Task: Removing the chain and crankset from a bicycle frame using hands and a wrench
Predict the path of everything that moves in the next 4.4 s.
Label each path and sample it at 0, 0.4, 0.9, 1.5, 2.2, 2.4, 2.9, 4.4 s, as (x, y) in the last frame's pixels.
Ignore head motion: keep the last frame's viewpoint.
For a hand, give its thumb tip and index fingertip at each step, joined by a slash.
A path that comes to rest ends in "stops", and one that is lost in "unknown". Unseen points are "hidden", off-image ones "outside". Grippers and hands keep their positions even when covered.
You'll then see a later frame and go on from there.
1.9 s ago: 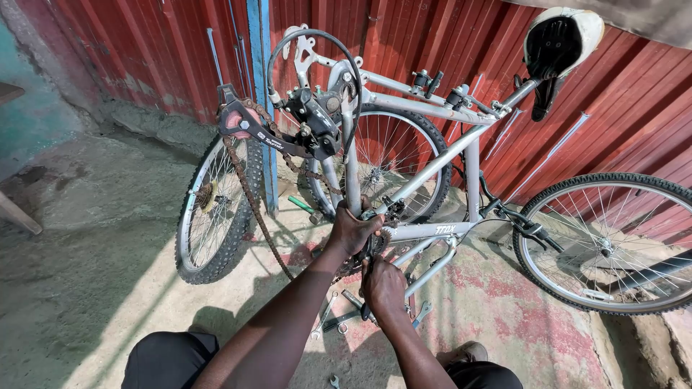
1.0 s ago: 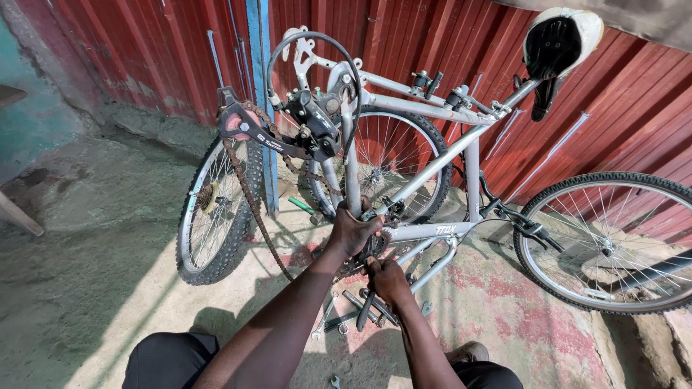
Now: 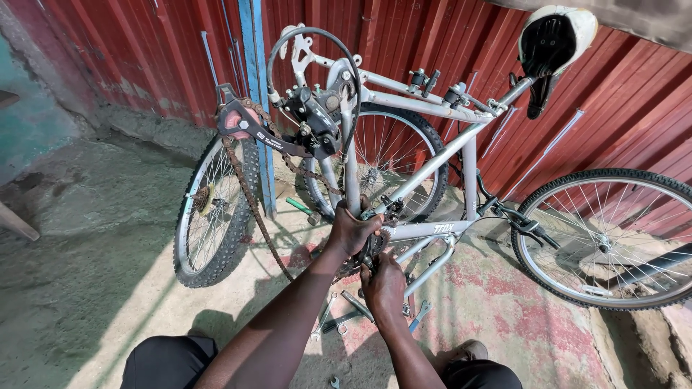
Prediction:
right hand: (365, 270)/(374, 269) (362, 268)/(373, 270) (365, 269)/(377, 268) (368, 260)/(373, 269) (364, 266)/(374, 266) (364, 268)/(374, 263) (364, 266)/(374, 262) (375, 253)/(380, 259)

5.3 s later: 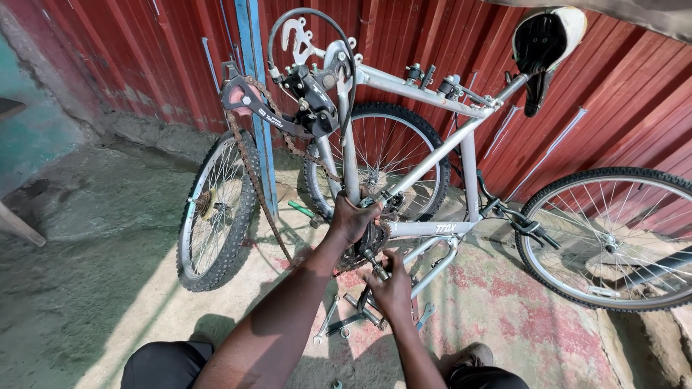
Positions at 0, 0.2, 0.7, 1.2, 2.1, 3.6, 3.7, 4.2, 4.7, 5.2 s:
silver bicycle frame: (414, 174) (417, 171) (418, 170) (419, 171) (420, 173) (424, 172) (423, 174) (424, 173) (424, 173) (431, 177)
left hand: (382, 204)/(370, 206) (383, 205)/(368, 194) (381, 199)/(370, 194) (384, 203)/(376, 197) (387, 200)/(377, 206) (390, 203)/(378, 208) (387, 201)/(376, 203) (386, 210)/(374, 198) (383, 213)/(379, 203) (394, 219)/(388, 214)
right hand: (361, 272)/(385, 254) (368, 279)/(371, 284) (359, 274)/(360, 274) (428, 239)/(419, 233) (383, 241)/(374, 232) (359, 237)/(376, 226) (379, 228)/(399, 219) (367, 285)/(349, 287) (364, 262)/(354, 266) (366, 265)/(360, 261)

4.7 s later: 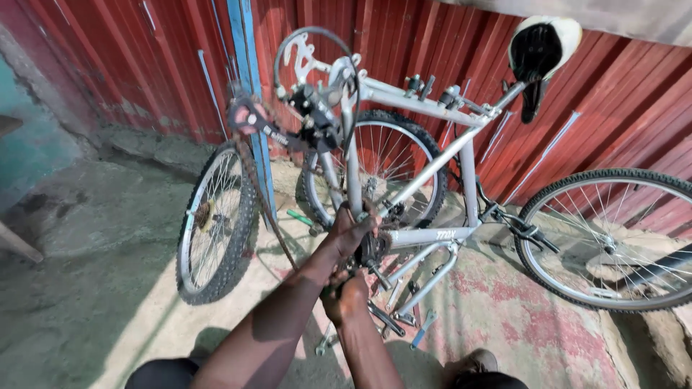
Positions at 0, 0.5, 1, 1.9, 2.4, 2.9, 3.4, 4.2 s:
silver bicycle frame: (415, 180) (422, 184) (420, 184) (417, 182) (417, 178) (410, 177) (430, 178) (444, 172)
black crankset with chainrings: (368, 252) (375, 255) (371, 255) (370, 257) (372, 257) (363, 255) (386, 251) (396, 245)
left hand: (377, 221)/(373, 211) (388, 227)/(382, 221) (384, 223)/(377, 218) (386, 219)/(376, 222) (385, 220)/(377, 221) (360, 225)/(357, 216) (401, 218)/(394, 206) (415, 209)/(401, 208)
right hand: (361, 270)/(351, 274) (363, 273)/(356, 270) (384, 290)/(367, 300) (386, 256)/(400, 245) (393, 254)/(409, 247) (379, 266)/(394, 257) (399, 269)/(422, 261) (403, 262)/(418, 247)

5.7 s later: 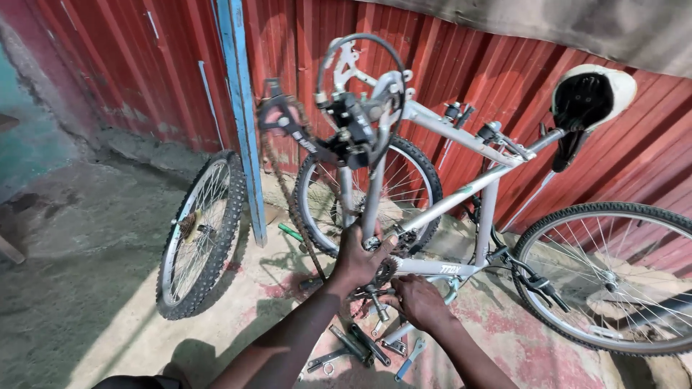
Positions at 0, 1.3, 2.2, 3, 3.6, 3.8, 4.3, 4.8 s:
silver bicycle frame: (432, 211) (418, 225) (407, 228) (407, 223) (416, 215) (420, 214) (428, 213) (428, 227)
black crankset with chainrings: (371, 278) (350, 298) (339, 301) (335, 292) (355, 277) (361, 274) (368, 274) (364, 293)
left hand: (392, 243)/(378, 240) (350, 274)/(348, 266) (325, 281)/(306, 258) (303, 322)/(291, 318) (321, 294)/(304, 299) (324, 288)/(317, 291) (326, 305)/(325, 298) (323, 318)/(317, 313)
right hand: (381, 301)/(398, 294) (471, 238)/(475, 239) (341, 320)/(359, 316) (359, 295)/(369, 290) (372, 288)/(388, 269) (377, 281)/(395, 268) (387, 292)/(400, 263) (380, 296)/(395, 281)

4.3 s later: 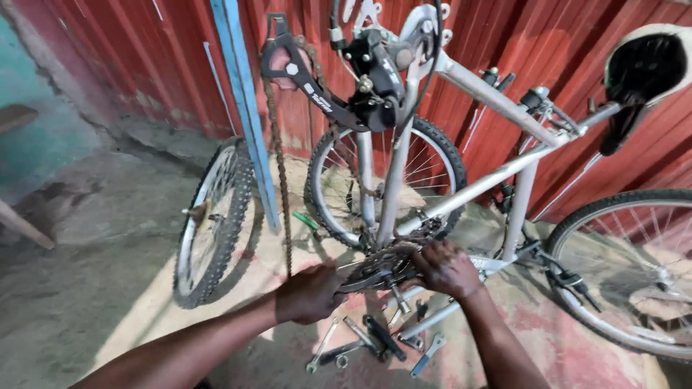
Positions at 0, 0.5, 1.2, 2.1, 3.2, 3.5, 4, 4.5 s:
silver bicycle frame: (449, 203) (450, 218) (474, 184) (499, 179) (534, 196) (502, 203) (433, 211) (409, 222)
black crankset with chainrings: (384, 268) (380, 287) (410, 244) (427, 244) (453, 276) (426, 284) (332, 290) (323, 290)
left hand: (338, 299)/(338, 293) (337, 312)/(332, 307) (382, 277)/(367, 286) (396, 274)/(384, 287) (385, 315)/(381, 301) (380, 330)/(379, 324) (299, 329)/(288, 326) (279, 336)/(271, 330)
right hand: (404, 287)/(419, 257) (397, 290)/(414, 275) (425, 260)/(442, 236) (452, 256)/(454, 230) (539, 187)/(516, 192) (508, 193)/(498, 196) (434, 198)/(421, 206) (404, 248)/(396, 250)

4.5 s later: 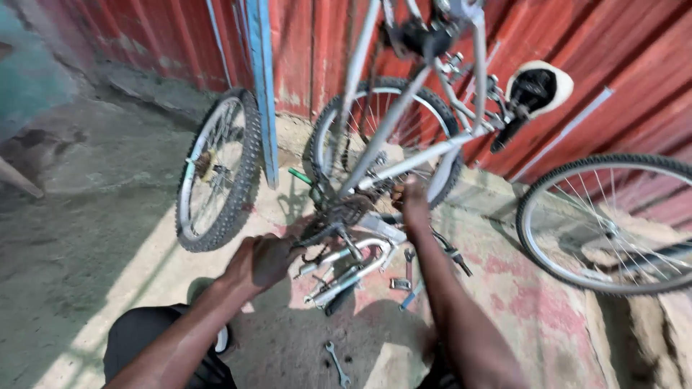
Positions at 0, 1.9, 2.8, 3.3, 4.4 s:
silver bicycle frame: (416, 160) (400, 158) (409, 151) (403, 150) (423, 151)
black crankset with chainrings: (337, 219) (323, 220) (330, 215) (329, 212) (350, 225)
left hand: (300, 257)/(288, 256) (294, 248)/(277, 252) (296, 254)/(288, 265) (296, 262)/(294, 260) (320, 268)/(330, 258)
right hand: (406, 186)/(398, 189) (350, 246)/(353, 251) (340, 240)/(324, 254) (339, 237)/(321, 260) (322, 253)/(342, 257)

